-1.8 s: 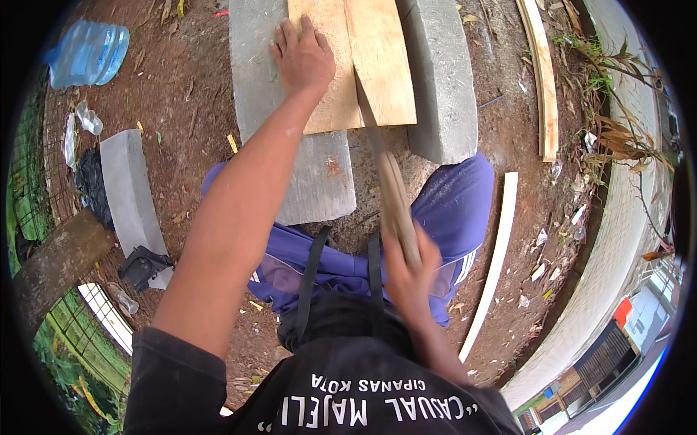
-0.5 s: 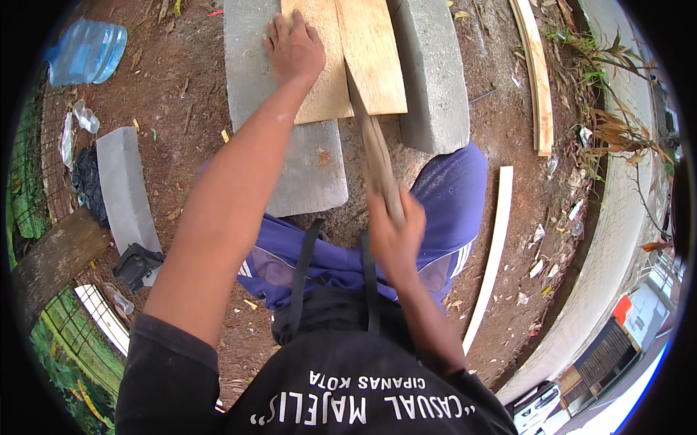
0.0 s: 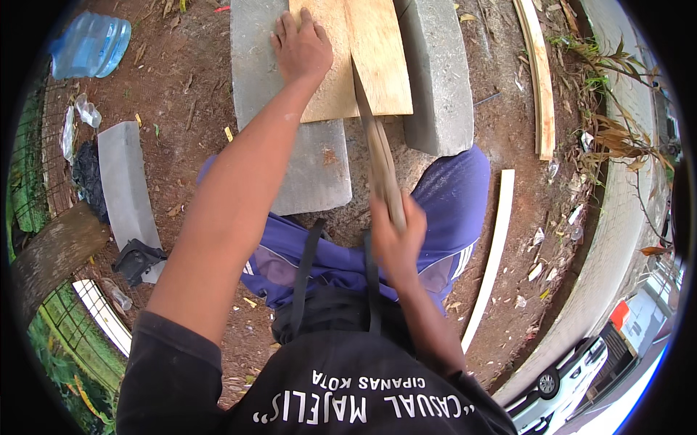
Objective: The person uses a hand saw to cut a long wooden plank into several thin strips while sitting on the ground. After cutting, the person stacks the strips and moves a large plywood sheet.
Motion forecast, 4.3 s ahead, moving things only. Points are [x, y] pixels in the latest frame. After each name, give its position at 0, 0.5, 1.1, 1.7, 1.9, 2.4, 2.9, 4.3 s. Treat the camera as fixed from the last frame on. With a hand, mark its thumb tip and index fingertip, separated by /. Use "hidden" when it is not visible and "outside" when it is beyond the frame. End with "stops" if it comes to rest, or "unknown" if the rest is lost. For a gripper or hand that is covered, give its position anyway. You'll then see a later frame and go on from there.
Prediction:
hand saw with wooden handle: [372, 133] [375, 119] [382, 172] [388, 201] [372, 119] [439, 173] [448, 68] [450, 48]
long wooden plank: [330, 39] [335, 48] [333, 44] [333, 42] [335, 44] [324, 16] outside outside
long wooden plank: [380, 49] [380, 49] [380, 49] [380, 49] [380, 49] [380, 49] [380, 49] outside
left hand: [320, 23]/[305, 7] [325, 23]/[308, 6] [320, 23]/[303, 7] [320, 23]/[303, 6] [322, 23]/[307, 5] [320, 24]/[303, 9] [325, 23]/[301, 9] [300, 65]/[306, 61]
right hand: [376, 196]/[381, 203] [379, 180]/[384, 192] [385, 243]/[390, 249] [389, 285]/[396, 290] [373, 187]/[377, 195] [425, 255]/[435, 267] [437, 145]/[450, 150] [379, 94]/[376, 95]

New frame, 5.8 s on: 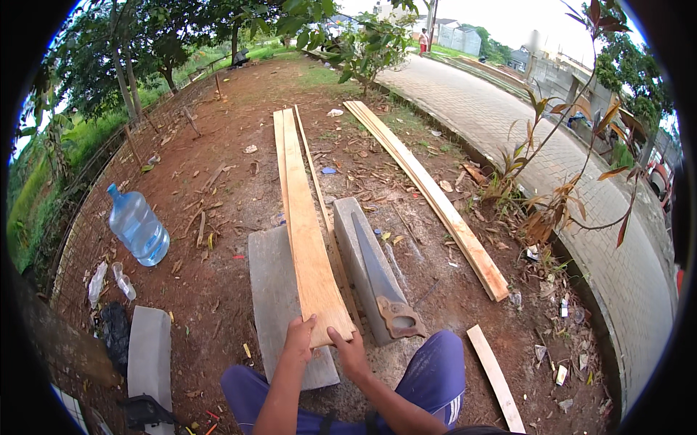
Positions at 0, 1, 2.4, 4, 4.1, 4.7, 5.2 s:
long wooden plank: [306, 228] [383, 152] [510, 193] [549, 180] [543, 191] [527, 215] [558, 191]
long wooden plank: [292, 212] outside hidden hidden hidden hidden hidden
left hand: [313, 314]/[317, 313] [293, 347]/[289, 363] [487, 104]/[516, 145] [528, 118]/[541, 144] [517, 139]/[529, 172] [453, 174]/[474, 185] [501, 115]/[514, 109]
right hand: [331, 328]/[334, 324] [546, 175]/[536, 185] unknown

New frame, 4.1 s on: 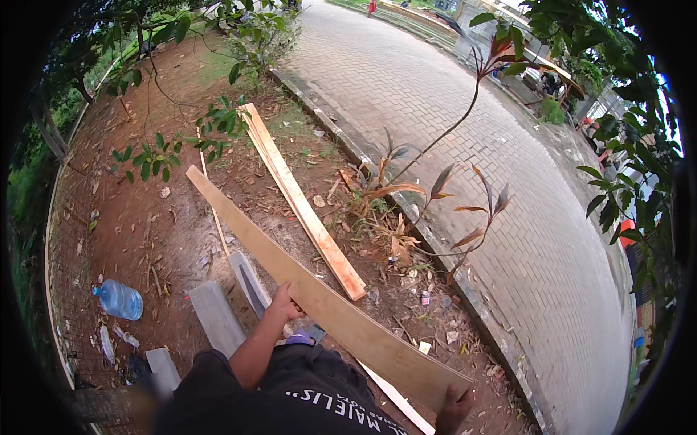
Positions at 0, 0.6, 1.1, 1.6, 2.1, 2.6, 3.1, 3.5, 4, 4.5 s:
long wooden plank: [313, 296] [311, 301] [319, 300] [319, 304] [309, 293] [298, 283] [310, 287] [321, 264] [318, 229] [286, 174]
long wooden plank: [316, 290] hidden hidden hidden [310, 290] [304, 276] hidden hidden hidden hidden
left hand: [288, 278]/[303, 287] [267, 280]/[284, 277] [279, 264]/[291, 253] [260, 255]/[279, 255] [255, 243]/[278, 245] [275, 260]/[286, 262] [301, 279]/[305, 286] [316, 256]/[320, 262] [305, 222]/[300, 228] [219, 353]/[215, 358]
right hand: [447, 386]/[459, 382] [447, 392]/[449, 386] [466, 384]/[471, 370] [441, 422]/[459, 383] [433, 398]/[444, 389] [442, 393]/[453, 390] [444, 397]/[437, 399] [431, 393]/[423, 392] [411, 348]/[408, 350] [351, 303]/[353, 310]

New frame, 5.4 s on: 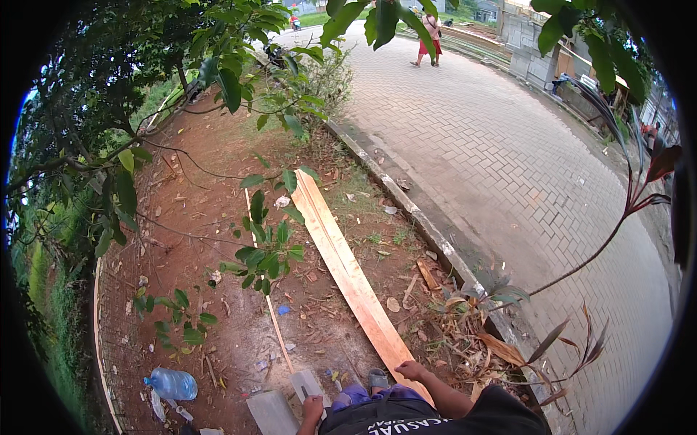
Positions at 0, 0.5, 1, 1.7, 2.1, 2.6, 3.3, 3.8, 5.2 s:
long wooden plank: [351, 285] [351, 285] [351, 285] [348, 278] [346, 278] [339, 271] [349, 266] [345, 269] hidden
stack of wooden planks: [355, 272] [355, 272] [355, 272] [355, 272] [355, 272] [355, 272] [350, 281] [352, 282] [345, 297]
left hand: [321, 395]/[320, 398] [348, 325]/[341, 322] [343, 250]/[350, 259] [356, 238]/[362, 242] [345, 279]/[346, 272] [344, 277]/[340, 270] [355, 276]/[359, 266] [348, 277]/[353, 266] [339, 280]/[343, 273]
right hand: [395, 370]/[401, 371] [370, 373]/[374, 376] [384, 334]/[391, 331] [368, 331]/[378, 324] [368, 328]/[377, 324] [371, 328]/[378, 329] [379, 326]/[393, 322] [375, 329]/[391, 324] [367, 332]/[374, 329]

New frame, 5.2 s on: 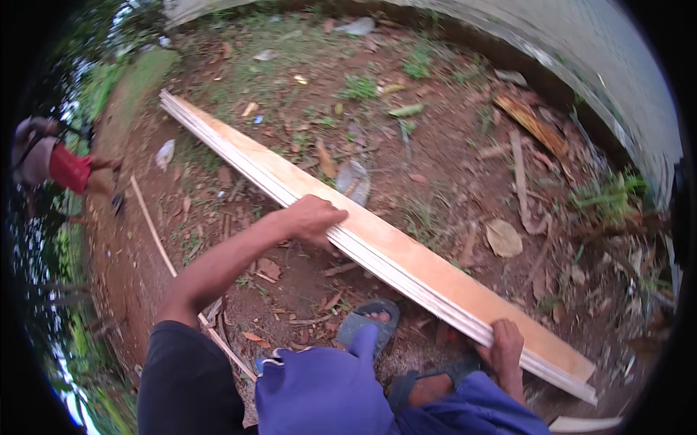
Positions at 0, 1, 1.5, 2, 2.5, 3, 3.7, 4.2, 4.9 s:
stack of wooden planks: [365, 245] [440, 303] [444, 319] [460, 298] [446, 287] [405, 256] [404, 252] stops
left hand: [330, 250]/[331, 223] [323, 246]/[342, 210] [303, 236]/[319, 220] [339, 231]/[356, 217] [340, 233]/[369, 211] [370, 257]/[366, 219] [371, 252]/[365, 226] [369, 249]/[364, 227] [364, 247]/[361, 230]
right hand: [474, 345]/[491, 331] [465, 332]/[489, 297] [483, 340]/[490, 331] [504, 329]/[512, 314] [504, 329]/[514, 311] [506, 327]/[519, 307] [505, 327]/[522, 306] [504, 324]/[522, 303] [504, 324]/[522, 300]

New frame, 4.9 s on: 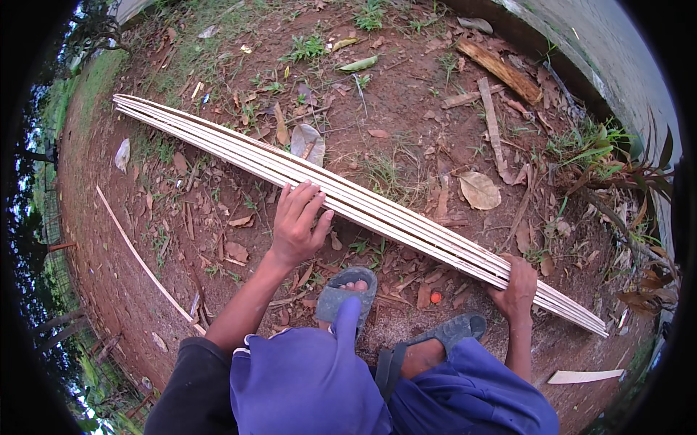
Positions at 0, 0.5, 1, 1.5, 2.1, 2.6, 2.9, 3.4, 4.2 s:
stack of wooden planks: [370, 212] [365, 202] [310, 182] [404, 234] [459, 258] [460, 252] [478, 227] [517, 242] [627, 372]
left hand: [328, 213]/[322, 195] [338, 217]/[327, 185] [318, 220]/[324, 189] [315, 211]/[321, 175] [306, 204]/[314, 165] [303, 194]/[305, 167] [311, 171]/[322, 135] [352, 176]/[344, 144] unknown
right hand: [489, 282]/[507, 256] [492, 281]/[508, 256] [494, 293]/[503, 266] [488, 282]/[500, 257] [477, 293]/[507, 262] [507, 291]/[530, 274] [519, 266]/[540, 243] [461, 332]/[459, 326] outside

